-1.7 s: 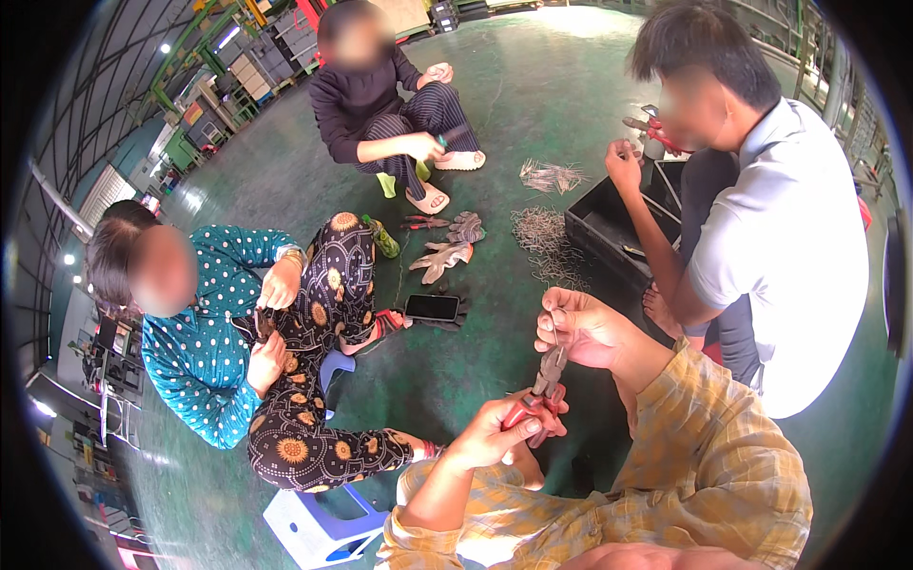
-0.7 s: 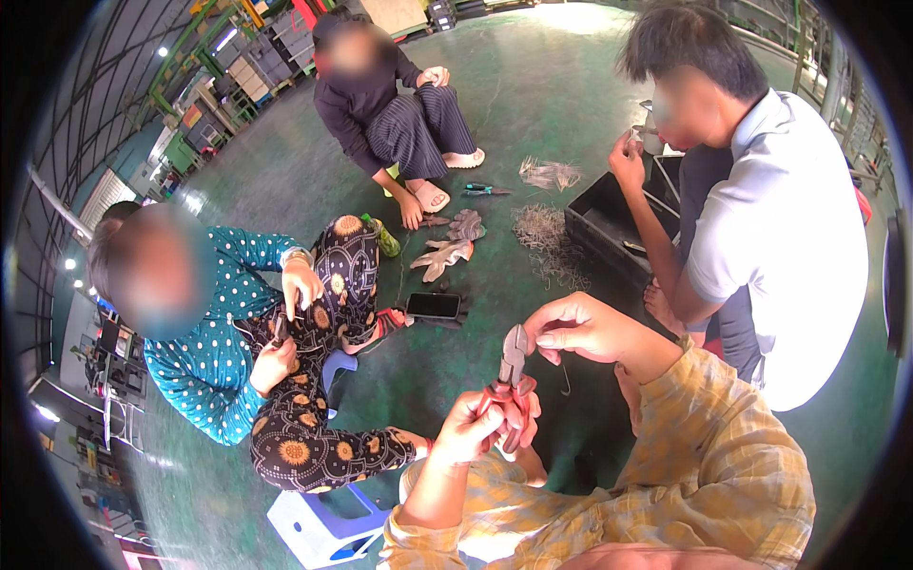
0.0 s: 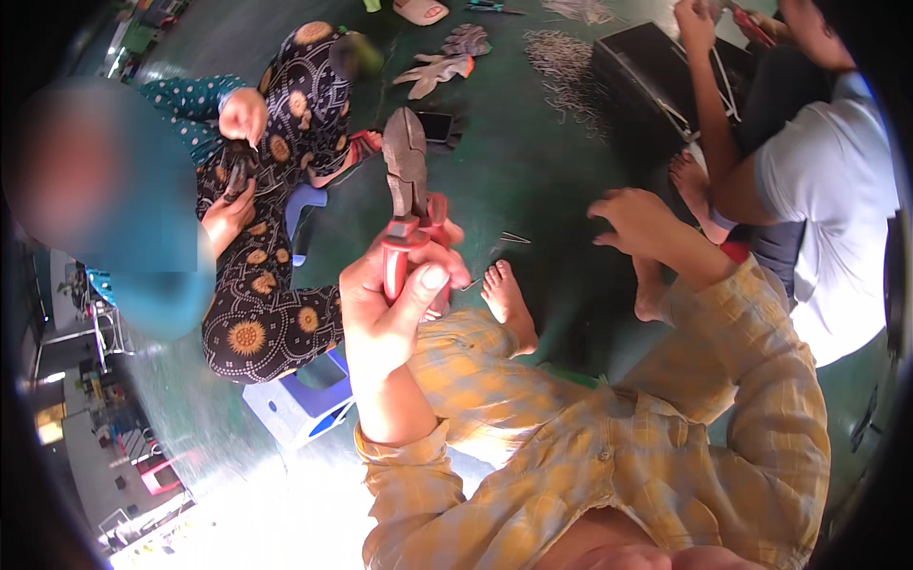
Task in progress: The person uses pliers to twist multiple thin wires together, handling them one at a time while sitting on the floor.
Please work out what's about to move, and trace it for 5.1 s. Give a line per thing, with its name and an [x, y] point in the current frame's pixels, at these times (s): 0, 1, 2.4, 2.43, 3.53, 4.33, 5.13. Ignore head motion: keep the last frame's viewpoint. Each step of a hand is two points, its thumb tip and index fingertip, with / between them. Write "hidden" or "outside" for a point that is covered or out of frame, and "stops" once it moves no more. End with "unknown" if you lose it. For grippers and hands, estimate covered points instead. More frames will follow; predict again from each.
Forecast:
red-handled pliers: [412, 217] [477, 279] [535, 120] [532, 121] [558, 221] [562, 211] [545, 203]
thin metal wire: [466, 285] hidden [598, 122] [600, 123] [653, 141] [636, 140] [619, 142]
left hand: [436, 266]/[448, 262] [474, 288]/[469, 293] [550, 159]/[551, 152] [550, 162]/[555, 155] [529, 271]/[565, 273] [537, 248]/[555, 267] [542, 238]/[549, 244]
right hand: [601, 241]/[595, 215] [621, 265]/[599, 223] [568, 130]/[563, 131] [572, 130]/[566, 130] [609, 156]/[595, 158] [586, 158]/[574, 151] [570, 176]/[585, 170]

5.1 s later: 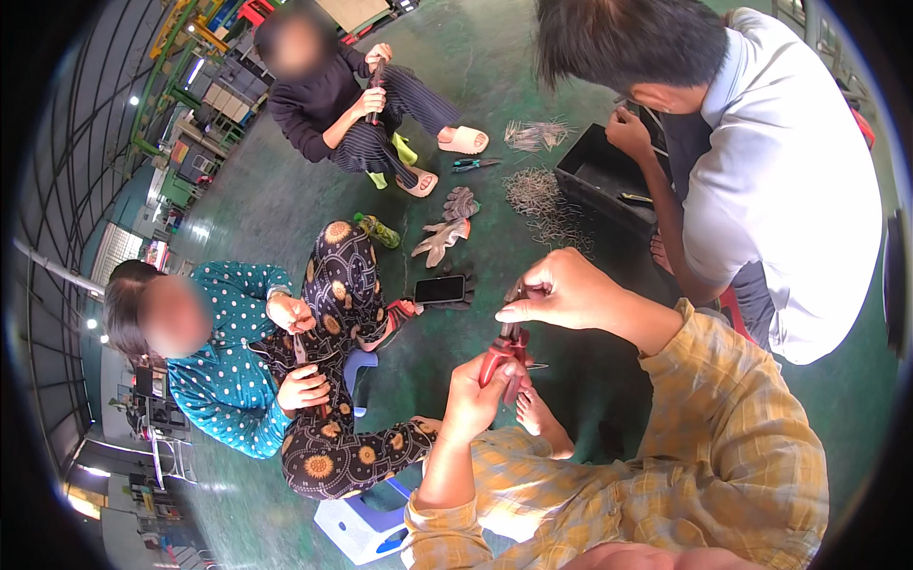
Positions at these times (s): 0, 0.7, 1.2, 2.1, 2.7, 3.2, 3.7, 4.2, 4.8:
red-handled pliers: [509, 339] [509, 344] [513, 337] [524, 345] [502, 346] [474, 341] [472, 338] [493, 347] [480, 339]
thin metal wire: [518, 289] [526, 305] [533, 305] [548, 290] hidden hidden hidden hidden hidden
left hand: [512, 365]/[521, 367] [500, 362]/[500, 345] [503, 358]/[500, 346] [525, 371]/[524, 366] [503, 371]/[501, 365] [481, 363]/[475, 356] [474, 360]/[468, 351] [489, 363]/[482, 350] [479, 360]/[473, 349]
right hand: [507, 319]/[528, 307] [520, 331]/[530, 315] [527, 327]/[534, 316] [545, 294]/[531, 293] [574, 278]/[575, 276] [567, 294]/[576, 273] [548, 371]/[549, 368] [533, 385]/[532, 379] [568, 366]/[564, 366]

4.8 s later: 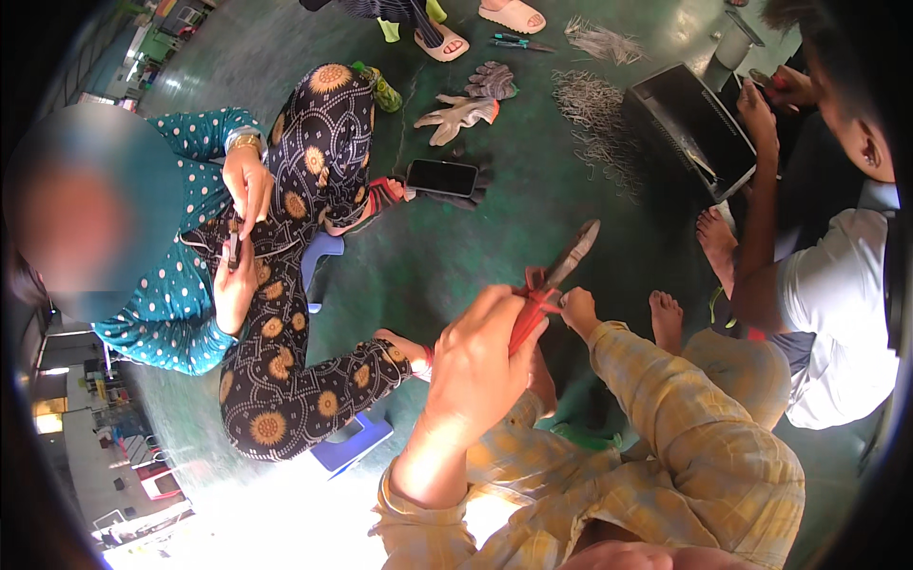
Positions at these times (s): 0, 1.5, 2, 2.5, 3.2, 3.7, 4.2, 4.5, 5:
red-handled pliers: [542, 295] [588, 375] [595, 373] [592, 381] [592, 365] [568, 337] [567, 325] [569, 316] [574, 319]
left hand: [534, 326]/[528, 307] [562, 428]/[598, 394] [557, 426]/[598, 405] [546, 419]/[564, 423] [584, 397]/[594, 389] [566, 363]/[570, 353] [548, 346]/[552, 329] [546, 339]/[550, 325] [558, 339]/[558, 325]
right hand: [567, 307]/[563, 306] [642, 277]/[626, 265] [638, 287]/[622, 275] [633, 302]/[616, 283] [619, 328]/[611, 284] [615, 324]/[625, 256] [624, 322]/[638, 254] [628, 313]/[637, 252] [650, 294]/[624, 286]

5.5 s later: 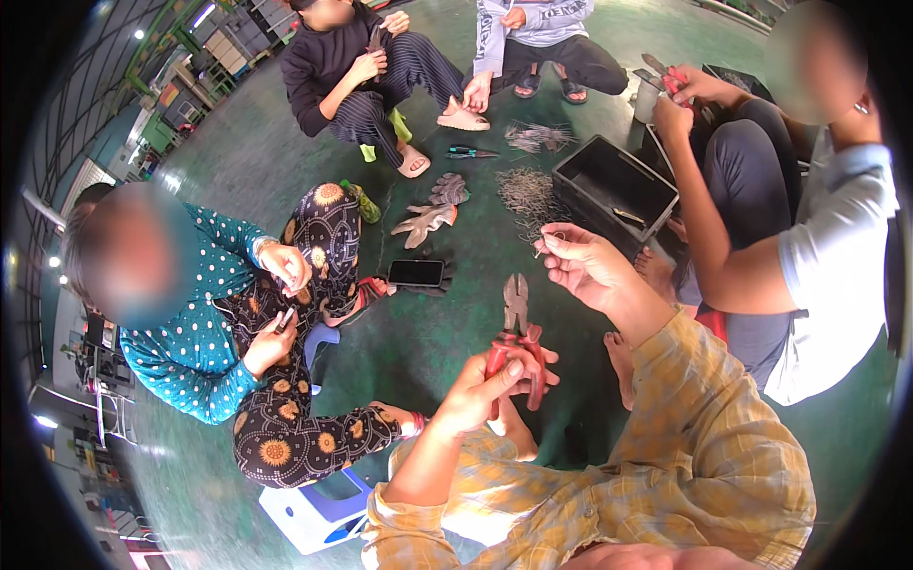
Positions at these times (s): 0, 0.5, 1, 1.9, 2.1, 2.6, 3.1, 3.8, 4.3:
thin metal wire: [541, 249] [534, 271] [534, 272] [533, 273] [532, 273] [531, 276] stops
left hand: [517, 364]/[536, 368] [522, 368]/[545, 376] [520, 367]/[539, 381] [514, 373]/[541, 383] [513, 371]/[539, 388] [508, 374]/[538, 390] [507, 373]/[534, 390] [493, 373]/[526, 396] [496, 374]/[531, 396]
right hand: [550, 237]/[545, 231] [538, 256]/[530, 249] [539, 261]/[528, 254] [537, 265]/[526, 257] [537, 264]/[526, 257] [535, 268]/[524, 261] [536, 268]/[524, 265] [532, 275]/[515, 282] [534, 270]/[522, 277]

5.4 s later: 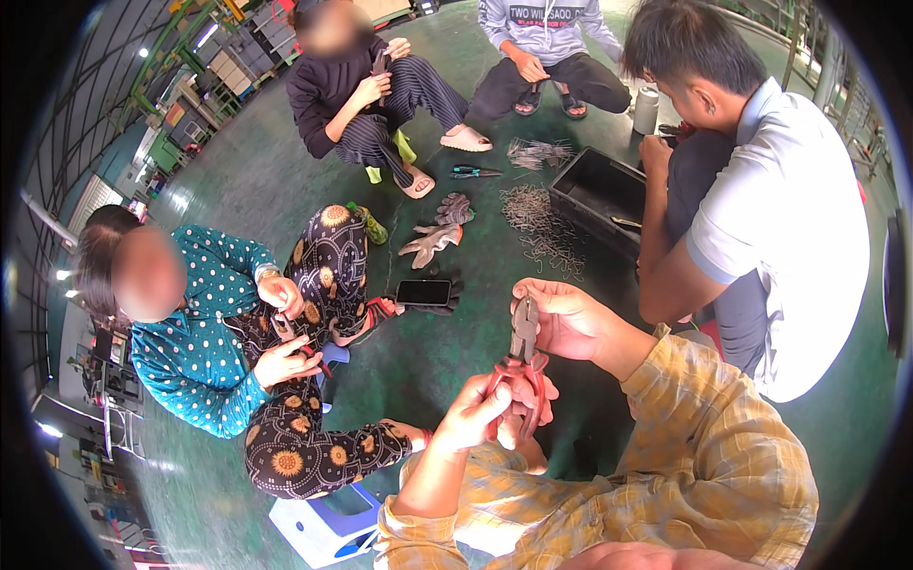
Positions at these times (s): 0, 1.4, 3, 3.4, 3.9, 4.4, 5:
red-handled pliers: hidden [508, 361] [505, 357] [509, 350] [510, 350] [511, 346] [525, 374]
thin metal wire: [526, 296] [516, 305] [522, 309] [529, 313] [537, 316] [536, 316] hidden
right hand: [530, 288]/[517, 294] [507, 332]/[505, 315] [512, 339]/[524, 326] [519, 337]/[530, 328] [522, 339]/[533, 332] [523, 338]/[534, 337] [563, 291]/[567, 278]

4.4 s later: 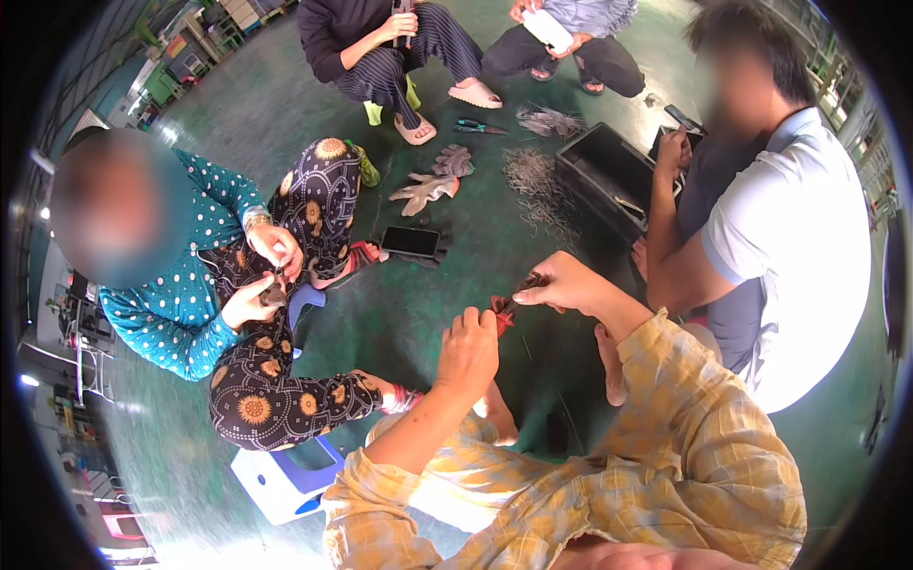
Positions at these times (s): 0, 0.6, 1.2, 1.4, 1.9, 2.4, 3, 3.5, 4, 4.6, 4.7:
red-handled pliers: [504, 308] [514, 340] [514, 335] [494, 315] [517, 322] [507, 311] [503, 295] [521, 325] stops
thin metal wire: [526, 348] [526, 348] [526, 348] [526, 348] [530, 316] [532, 282] [532, 201] [544, 251] [549, 254] stops
left hand: [489, 331]/[485, 325] [507, 359]/[499, 350] [503, 355]/[496, 345] [490, 336]/[482, 328] [511, 338]/[502, 330] [506, 330]/[496, 325] [505, 323]/[503, 318] [508, 354]/[533, 364] [507, 349]/[531, 368] [502, 347]/[526, 362] [501, 347]/[525, 364]
right hand: [519, 301]/[530, 301] [561, 259]/[566, 247] [559, 308]/[569, 302] [537, 352]/[546, 343] [520, 355]/[522, 354] [530, 297]/[527, 290] [538, 218]/[526, 211] [552, 252]/[539, 247] [550, 268]/[532, 261] stops

